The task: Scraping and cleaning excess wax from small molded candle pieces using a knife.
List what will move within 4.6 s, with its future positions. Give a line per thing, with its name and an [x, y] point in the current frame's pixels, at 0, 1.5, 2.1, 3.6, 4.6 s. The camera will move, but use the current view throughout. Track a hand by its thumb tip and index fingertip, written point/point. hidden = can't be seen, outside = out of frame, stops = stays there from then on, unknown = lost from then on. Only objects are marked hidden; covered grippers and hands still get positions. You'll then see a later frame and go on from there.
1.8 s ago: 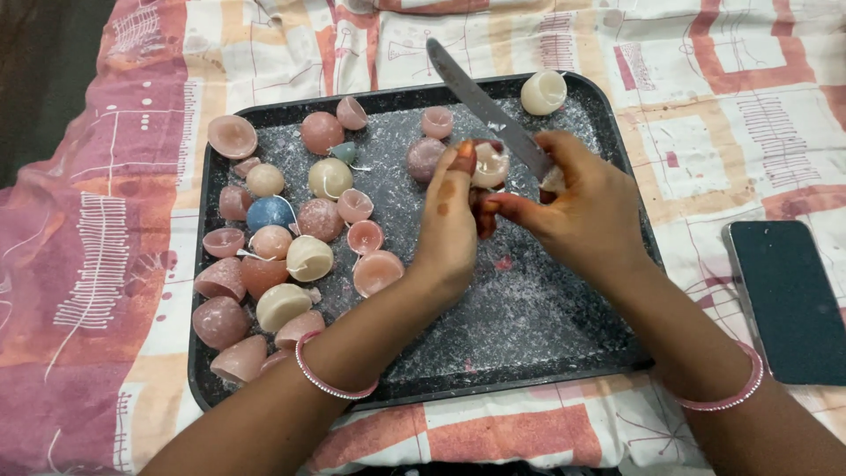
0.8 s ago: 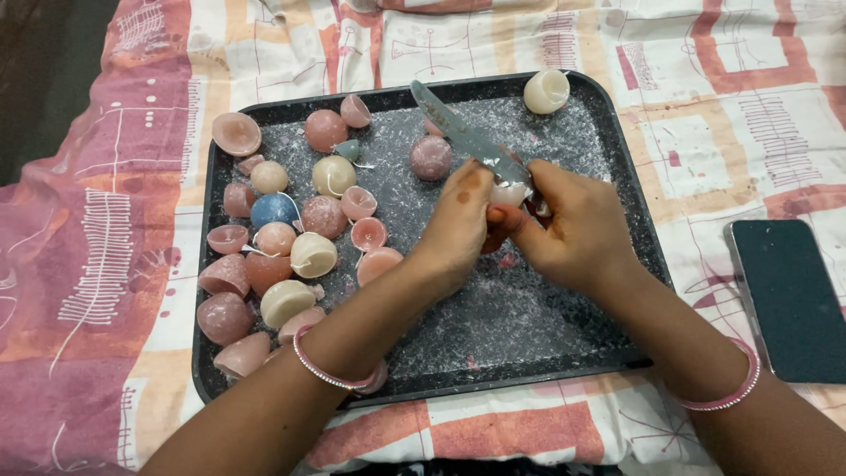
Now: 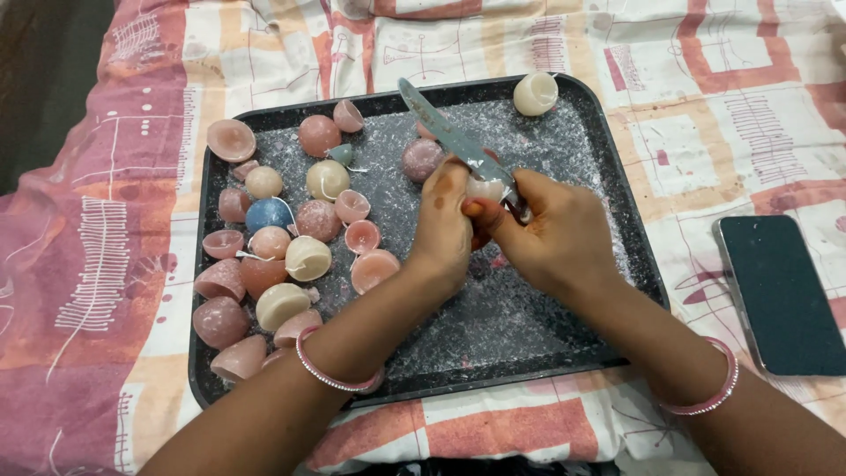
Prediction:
steel knife with pale handle: [489, 168] [490, 182] [515, 132] [519, 141] [511, 148]
small pale cream wax candle: [484, 190] [491, 202] [494, 170] [477, 179] [481, 180]
right hand: [466, 207]/[509, 218] [471, 228]/[522, 212] [522, 164]/[520, 170] [502, 190]/[502, 182] [505, 189]/[505, 171]

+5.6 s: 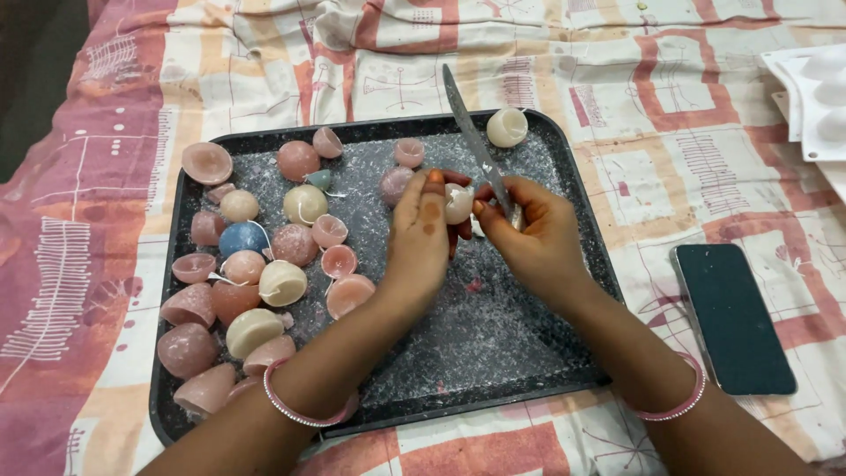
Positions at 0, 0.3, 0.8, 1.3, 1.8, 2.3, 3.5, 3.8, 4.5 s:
steel knife with pale handle: [490, 172] [495, 155] [508, 174] [468, 188] [473, 206] [462, 202] [463, 211] [464, 212] [463, 205]
small pale cream wax candle: [456, 204] [466, 207] [457, 194] [446, 209] [456, 221] stops
left hand: [433, 177]/[463, 185] [441, 177]/[472, 196] [432, 174]/[463, 178] [410, 166]/[452, 214] [426, 189]/[456, 215] [435, 203]/[460, 211] [434, 187]/[466, 204] [446, 202]/[470, 211] [433, 180]/[460, 182]
right hand: [479, 210]/[474, 202] [489, 205]/[484, 201] [524, 175]/[491, 204] [475, 204]/[494, 226] [454, 244]/[506, 238] [457, 246]/[490, 231] [450, 246]/[466, 254] [455, 238]/[471, 249] [449, 237]/[491, 251]

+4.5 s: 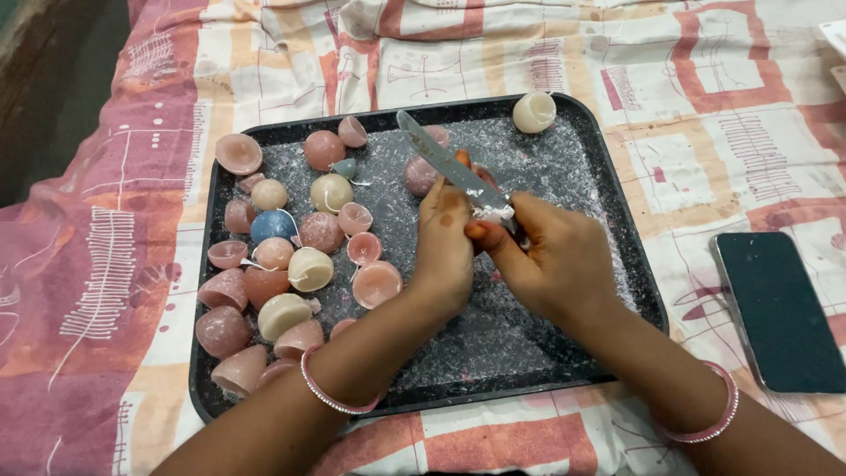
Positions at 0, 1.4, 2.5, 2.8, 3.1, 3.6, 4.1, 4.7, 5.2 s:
steel knife with pale handle: [485, 194] [486, 207] [487, 211] [522, 173] [525, 164] [530, 168] [543, 153] [510, 171] [503, 182]
small pale cream wax candle: [484, 216] hidden hidden [471, 207] [467, 204] [467, 205] [488, 194] [494, 194] [493, 201]
left hand: [455, 169]/[483, 171] [448, 180]/[468, 182] [463, 185]/[486, 195] [431, 167]/[472, 187] [424, 167]/[466, 183] [433, 167]/[469, 183] [482, 183]/[498, 160] [469, 180]/[490, 180] [467, 186]/[496, 189]
right hand: [471, 227]/[515, 241] [481, 233]/[513, 255] [494, 237]/[502, 264] [556, 164]/[558, 224] [541, 162]/[543, 202] [518, 177]/[560, 219] [560, 167]/[561, 155] [487, 221]/[527, 162] [481, 228]/[532, 216]

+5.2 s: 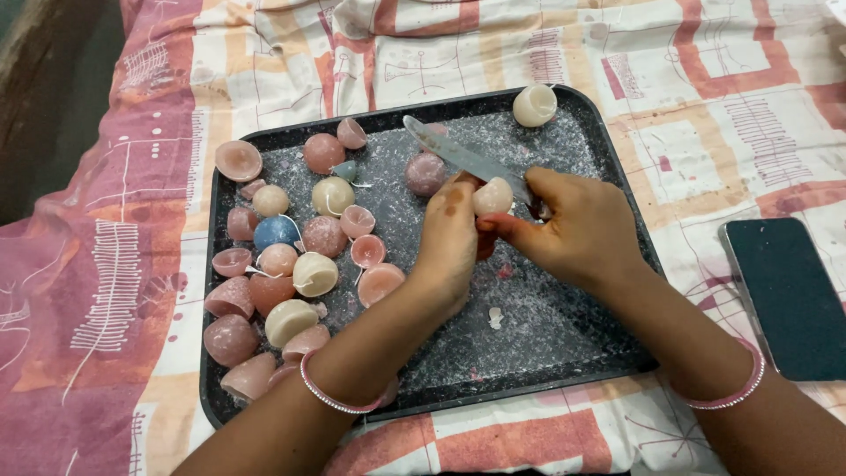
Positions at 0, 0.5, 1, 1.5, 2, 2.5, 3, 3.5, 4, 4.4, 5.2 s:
steel knife with pale handle: [502, 177] [503, 171] [465, 203] [457, 194] [457, 173] [474, 184] [490, 195] [522, 162] [465, 251] [470, 262] [480, 265]
small pale cream wax candle: [493, 197] [500, 196] [475, 216] [475, 212] [478, 204] [473, 208] [484, 210] [515, 176] [463, 263] [450, 273] [450, 273]
mauve round wax candle: [424, 173] [424, 173] hidden hidden hidden hidden hidden [432, 185] [379, 186] [341, 187] [341, 187]
left hand: [466, 183]/[496, 185] [482, 172]/[503, 190] [392, 134]/[445, 195] [387, 127]/[450, 181] [394, 101]/[456, 170] [389, 112]/[451, 171] [434, 141]/[376, 112] [448, 207]/[424, 155] [401, 164]/[375, 146] [459, 169]/[410, 141] [458, 184]/[432, 130]
right hand: [482, 225]/[534, 210] [484, 221]/[540, 210] [469, 233]/[502, 250] [476, 220]/[469, 241] [487, 213]/[480, 248] [472, 219]/[484, 258] [478, 224]/[524, 217] [526, 187]/[550, 197] [486, 271]/[498, 260] [487, 284]/[509, 275] [515, 289]/[530, 274]

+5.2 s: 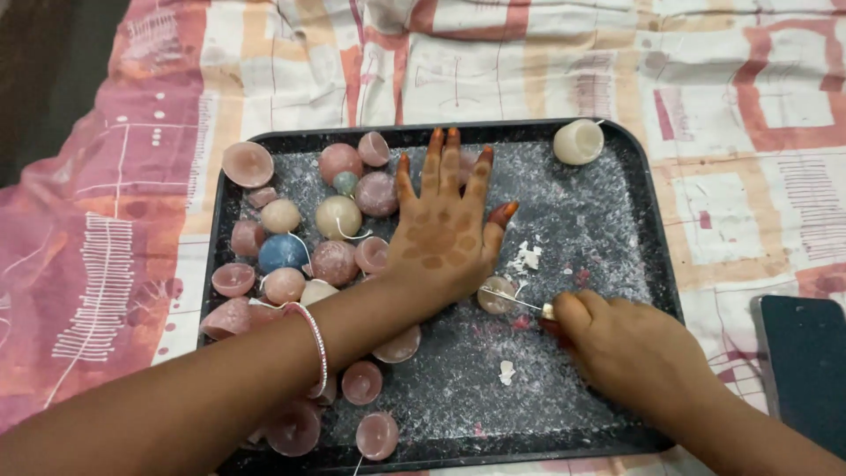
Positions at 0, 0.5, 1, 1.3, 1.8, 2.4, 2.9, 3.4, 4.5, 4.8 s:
steel knife with pale handle: [518, 303] [522, 304] [521, 304] [515, 307] [565, 297] [536, 300] [531, 298] [533, 296] [531, 355] [523, 347]
left hand: [506, 211]/[483, 145] [501, 214]/[479, 147] [508, 212]/[485, 138] [501, 212]/[478, 146] [548, 273]/[534, 204] [531, 165]/[489, 121] [524, 179]/[495, 118] [509, 175]/[489, 116] [521, 232]/[507, 157] [516, 246]/[497, 183]
right hand: [553, 333]/[571, 318] [561, 333]/[570, 315] [553, 339]/[566, 323] [539, 333]/[563, 322] [589, 340]/[603, 321] [568, 347]/[577, 335] [562, 342]/[583, 337] [564, 336]/[588, 334] [565, 395]/[584, 381] [561, 387]/[580, 374]

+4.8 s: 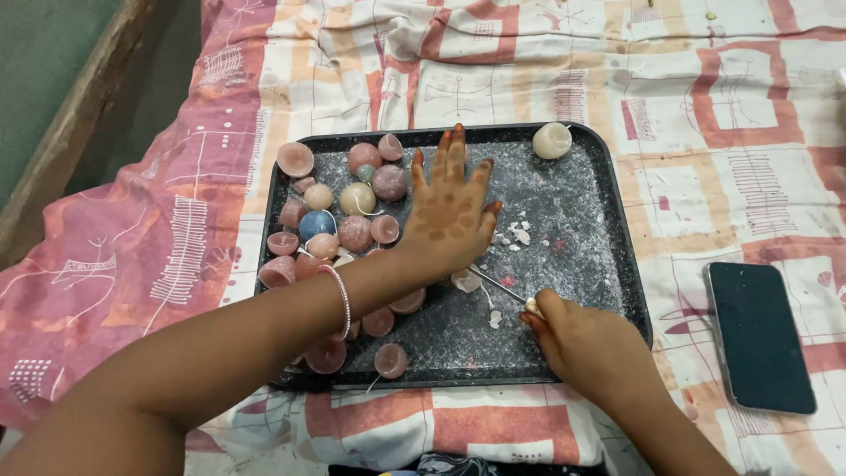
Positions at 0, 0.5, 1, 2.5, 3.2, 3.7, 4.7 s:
steel knife with pale handle: [501, 287] [501, 286] [502, 284] [491, 289] [485, 288] [483, 293] [504, 292]
left hand: [497, 207]/[484, 156] [492, 206]/[489, 169] [489, 200]/[487, 159] [500, 245]/[499, 194] [494, 245]/[495, 196] [493, 247]/[492, 199] [485, 275]/[476, 206]
right hand: [529, 318]/[547, 310] [526, 317]/[544, 309] [526, 315]/[546, 310] [525, 312]/[536, 300] [518, 316]/[535, 309] [516, 328]/[529, 319] [524, 317]/[542, 310]

